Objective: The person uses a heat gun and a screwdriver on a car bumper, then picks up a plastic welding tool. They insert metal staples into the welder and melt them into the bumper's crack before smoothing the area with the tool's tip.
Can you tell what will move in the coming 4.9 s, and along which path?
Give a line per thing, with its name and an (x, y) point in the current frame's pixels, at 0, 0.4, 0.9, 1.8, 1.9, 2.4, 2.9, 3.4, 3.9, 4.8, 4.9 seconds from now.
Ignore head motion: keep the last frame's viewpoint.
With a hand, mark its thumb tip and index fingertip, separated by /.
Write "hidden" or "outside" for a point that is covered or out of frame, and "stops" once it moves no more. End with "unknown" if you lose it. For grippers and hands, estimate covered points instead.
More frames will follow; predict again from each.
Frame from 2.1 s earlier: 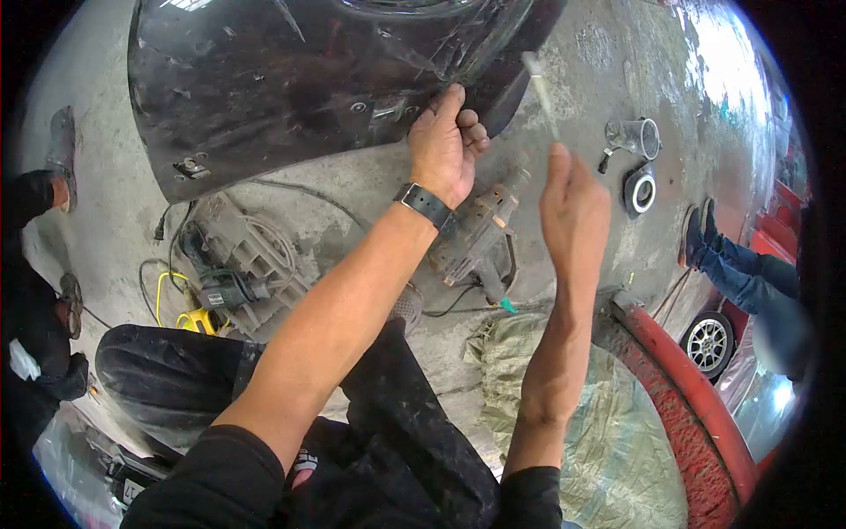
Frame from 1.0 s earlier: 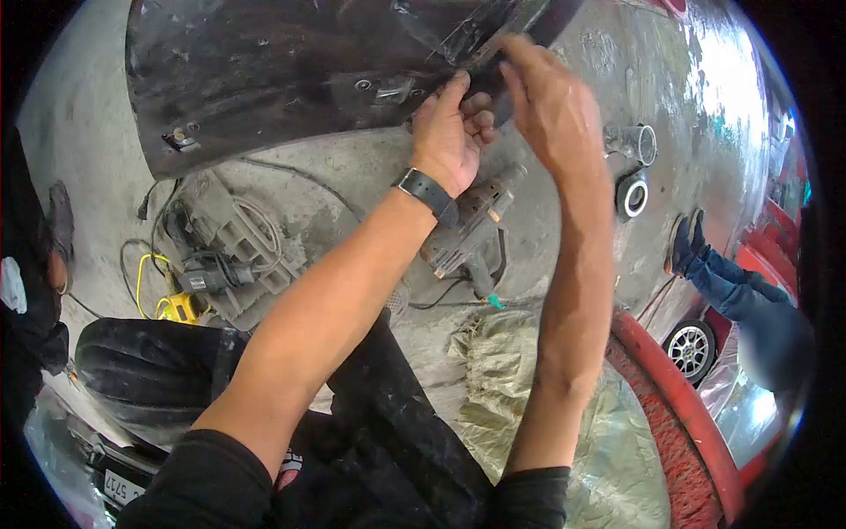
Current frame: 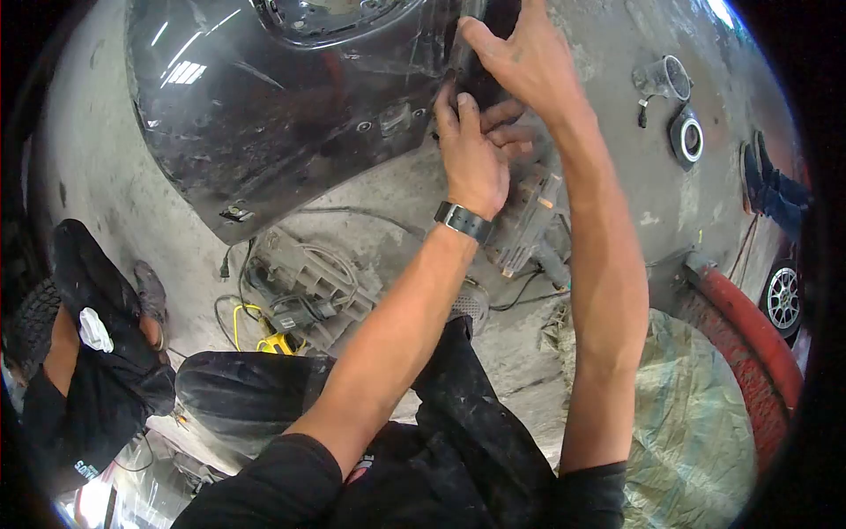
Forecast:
strip of clear tape: (459, 50) (466, 52) (468, 50) (465, 49) (463, 49) (464, 49) (462, 49) (467, 80) stops
left hand: (461, 95)/(455, 81) (463, 90)/(458, 75) (467, 81)/(468, 73) (462, 73)/(475, 78) (460, 73)/(475, 78) (459, 75)/(476, 81) (459, 72)/(474, 77) (467, 101)/(475, 92) (459, 315)/(460, 270) (225, 387)/(202, 360) (215, 385)/(188, 360)
right hand: (476, 20)/outside (485, 19)/outside (487, 21)/outside (485, 21)/outside (483, 20)/outside (482, 20)/outside (482, 23)/outside (481, 22)/outside (477, 53)/(543, 18) (464, 72)/(532, 47) (463, 79)/(529, 53)

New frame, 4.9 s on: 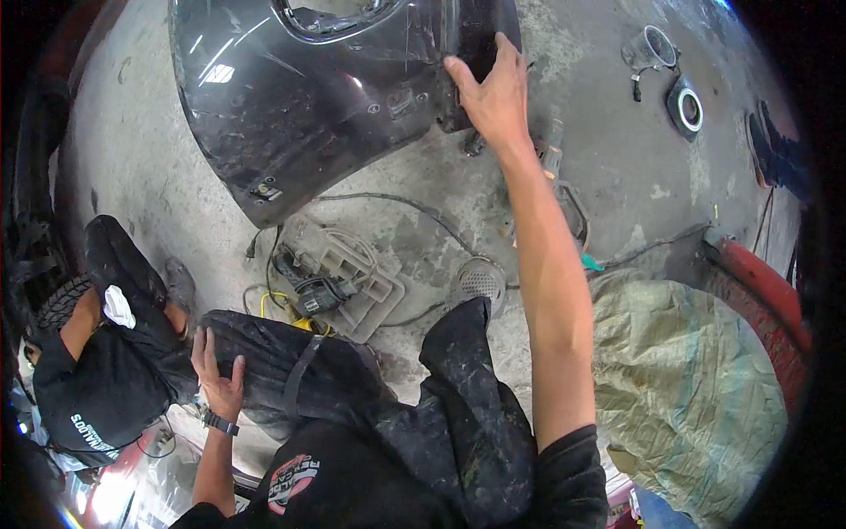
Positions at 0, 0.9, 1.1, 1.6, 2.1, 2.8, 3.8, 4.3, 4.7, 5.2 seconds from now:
dark grey corded plastic welding gun: (321, 294) (321, 294) (321, 294) (323, 289) (338, 294) (402, 326) (465, 332) (592, 304) (546, 269) (482, 234)
left hand: (236, 357)/(212, 330) (241, 334)/(221, 310) (242, 333)/(222, 310) (342, 310)/(334, 275) (345, 317)/(335, 288) (295, 252)/(282, 250) (247, 214)/(232, 204) (278, 285)/(272, 278) (215, 339)/(228, 344) (183, 368)/(196, 377)
right hand: (449, 62)/(505, 34) (475, 222)/(487, 217) (475, 266)/(475, 264) (451, 267)/(455, 262) (389, 336)/(387, 299) (404, 355)/(400, 329) (474, 375)/(461, 327) (599, 349)/(599, 287) (557, 291)/(563, 250) (486, 246)/(492, 225)

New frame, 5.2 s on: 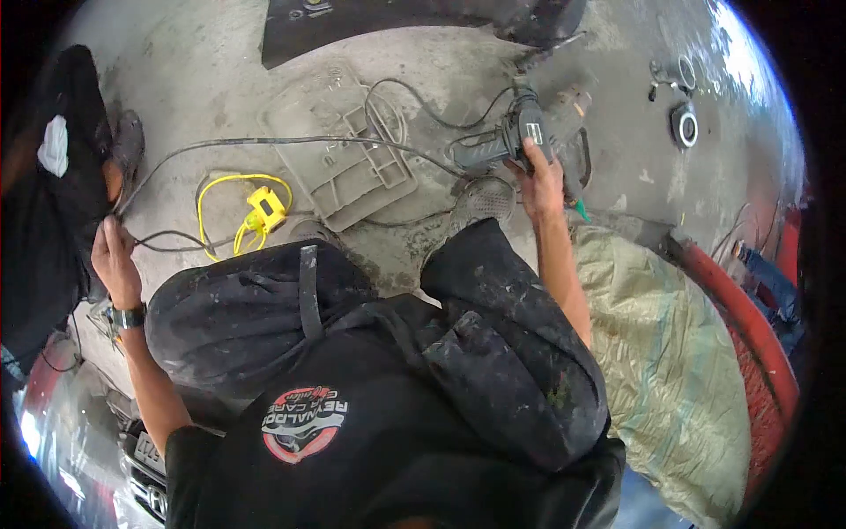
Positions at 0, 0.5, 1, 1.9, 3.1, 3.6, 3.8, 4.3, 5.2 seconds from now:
dark grey corded plastic welding gun: (525, 130) (555, 112) (627, 129) hidden (638, 176) (525, 265) (590, 210) (571, 197) (760, 98)
left hand: (109, 217)/(121, 236) (133, 223)/(142, 249) (175, 150)/(172, 155) (421, 101)/(414, 63) unknown
right hand: (529, 139)/(527, 130) (571, 121)/(557, 109) (632, 152)/(617, 124) unknown

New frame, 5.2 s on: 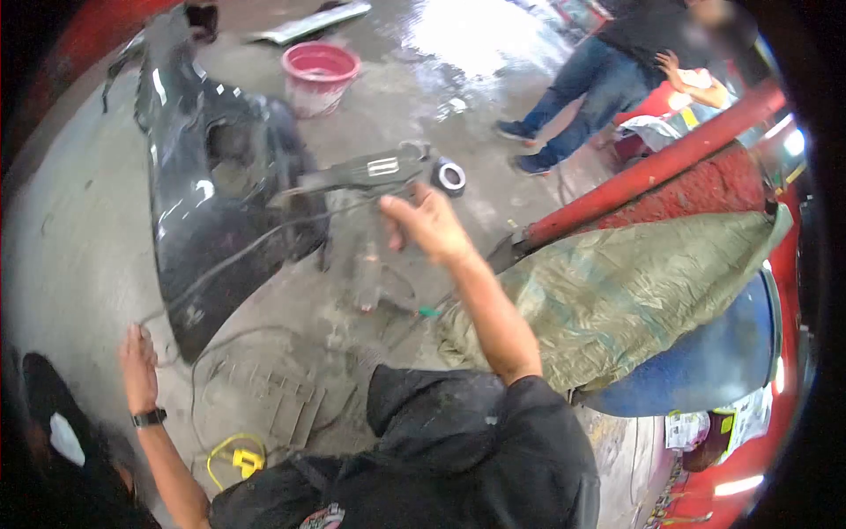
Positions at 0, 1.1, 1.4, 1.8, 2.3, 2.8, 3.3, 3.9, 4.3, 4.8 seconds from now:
dark grey corded plastic welding gun: (370, 172) (284, 284) (274, 292) (326, 250) (313, 242) (311, 306) (317, 299) (370, 182) (361, 210) (367, 287)
left hand: (129, 325)/(139, 328) (189, 305)/(235, 288) (184, 298)/(207, 299) (221, 309)/(231, 331) (231, 326)/(235, 341) (151, 306)/(169, 306) (144, 311)/(160, 307) (123, 345)/(131, 342) (122, 349)/(131, 347) (48, 393)/(57, 385)
right hand: (385, 203)/(391, 193) (334, 284)/(305, 291) (335, 316)/(310, 326) (342, 268)/(320, 285) (345, 279)/(298, 320) (340, 323)/(339, 297) (352, 312)/(345, 284) (378, 214)/(382, 218) (390, 223)/(380, 240) (373, 309)/(381, 300)

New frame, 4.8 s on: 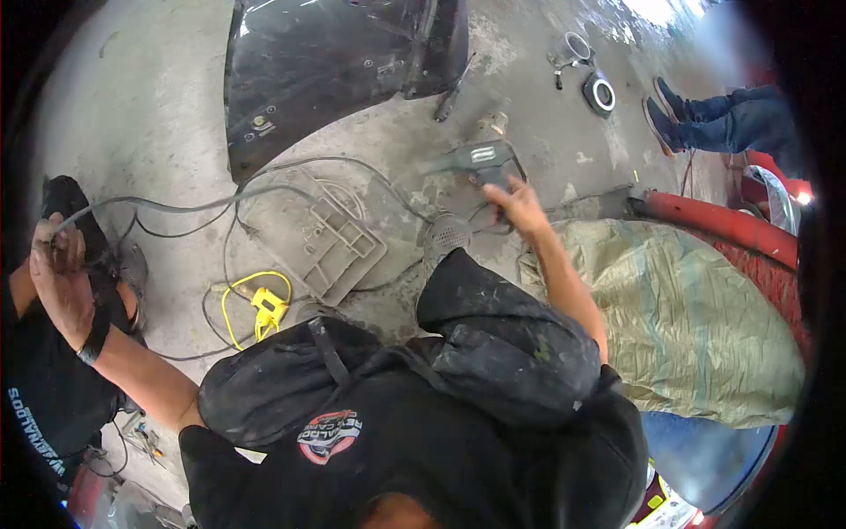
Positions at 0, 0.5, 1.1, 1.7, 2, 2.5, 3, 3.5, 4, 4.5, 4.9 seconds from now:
dark grey corded plastic welding gun: (481, 159) (444, 186) stops
yellow extension socket with cord: (268, 311) (268, 311) (268, 311) (268, 311) (268, 311) (266, 306) (276, 307) (242, 329) (232, 335) (230, 330) (223, 323)
left hand: (39, 237)/(54, 222) (164, 187)/(160, 207) (357, 289)/(341, 281) (381, 357)/(374, 343) (375, 354)/(371, 340) (266, 314)/(254, 311) (273, 316)/(266, 315) (237, 345)/(244, 330) (229, 350)/(233, 334) (224, 345)/(230, 330) (218, 338)/(220, 328)
right hand: (486, 188)/(493, 181) (497, 199)/(510, 181) (381, 148)/(383, 187) (146, 98)/(155, 105) unknown

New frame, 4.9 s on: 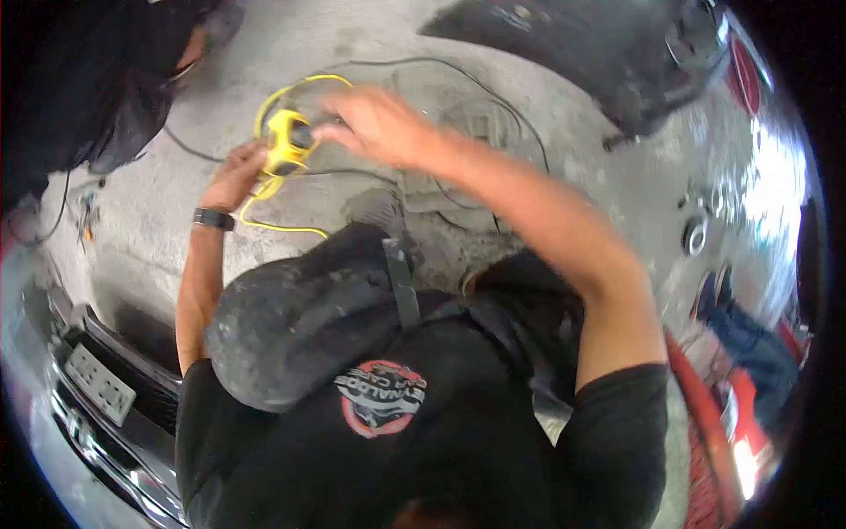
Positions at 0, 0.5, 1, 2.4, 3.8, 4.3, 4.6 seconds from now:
dark grey corded plastic welding gun: (567, 195) (567, 195) (548, 190) (563, 202) hidden hidden (681, 207)
yellow extension socket with cord: (287, 142) (372, 145) (369, 144) hidden hidden hidden hidden
left hand: (267, 153)/(273, 145) (376, 156)/(368, 116) (383, 168)/(366, 119) (481, 103)/(492, 87) (460, 100)/(458, 86) (391, 85)/(398, 71) (399, 82)/(404, 68)
right hand: (317, 129)/(325, 107) (550, 101)/(560, 99) (555, 202)/(561, 186) (571, 221)/(585, 210) unknown

